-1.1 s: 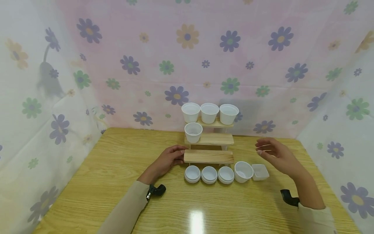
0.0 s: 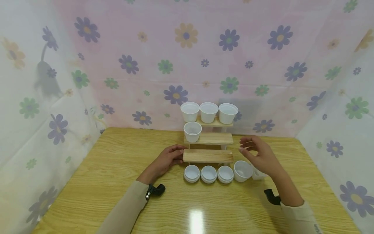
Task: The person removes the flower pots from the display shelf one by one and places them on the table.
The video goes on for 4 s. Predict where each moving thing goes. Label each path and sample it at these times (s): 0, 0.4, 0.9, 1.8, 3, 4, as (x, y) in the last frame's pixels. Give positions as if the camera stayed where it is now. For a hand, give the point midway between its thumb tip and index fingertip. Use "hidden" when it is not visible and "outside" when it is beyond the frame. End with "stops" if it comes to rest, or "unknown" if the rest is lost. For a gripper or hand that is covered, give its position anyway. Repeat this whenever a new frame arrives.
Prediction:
right hand: (236, 145) (230, 144) (224, 143) (216, 141) (208, 134) (197, 133)

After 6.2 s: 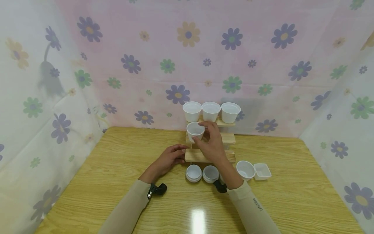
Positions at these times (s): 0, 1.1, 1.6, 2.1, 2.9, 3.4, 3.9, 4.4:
white round plastic flower pot: (196, 131) (203, 139) (209, 143) (215, 145) (219, 147) (231, 150) (242, 153) (249, 154)
right hand: (192, 131) (199, 136) (204, 140) (210, 142) (214, 146) (227, 149) (237, 151) (243, 152)

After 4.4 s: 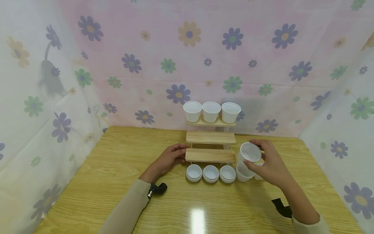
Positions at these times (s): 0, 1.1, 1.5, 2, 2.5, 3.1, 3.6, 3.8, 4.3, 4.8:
white round plastic flower pot: (250, 154) (271, 156) (277, 157) (281, 161) (281, 164) (279, 167) stops
right hand: (243, 152) (264, 153) (270, 155) (274, 158) (275, 163) (274, 166) (273, 167) (272, 166) (269, 154) (270, 142)

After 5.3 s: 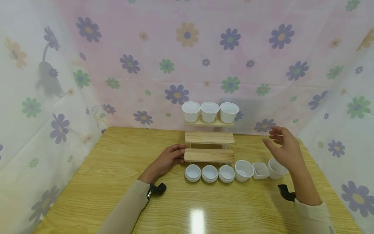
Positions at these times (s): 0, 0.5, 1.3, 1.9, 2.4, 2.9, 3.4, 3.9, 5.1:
right hand: (263, 133) (257, 129) (247, 123) (241, 119) (236, 117) (234, 115) (232, 114) (231, 113) (227, 113)

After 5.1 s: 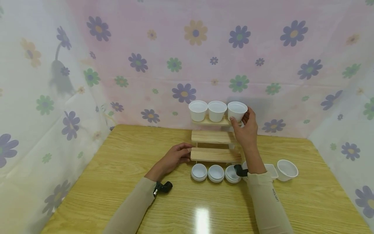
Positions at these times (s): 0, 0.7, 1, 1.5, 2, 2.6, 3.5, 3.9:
white round plastic flower pot: (237, 111) (239, 110) (241, 111) (238, 112) (234, 117) (228, 125) (218, 142) (216, 150)
right hand: (235, 112) (237, 113) (238, 113) (235, 115) (232, 119) (225, 128) (212, 142) (210, 150)

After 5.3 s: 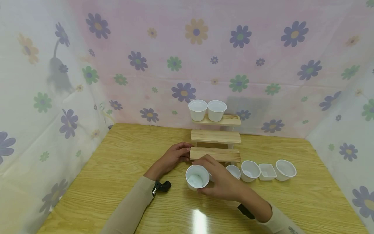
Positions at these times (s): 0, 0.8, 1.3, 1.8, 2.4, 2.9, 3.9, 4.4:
white round plastic flower pot: (198, 177) (193, 186) stops
right hand: (190, 179) (187, 188) (188, 187) (188, 181) (199, 154) (208, 135) (222, 111) (222, 108)

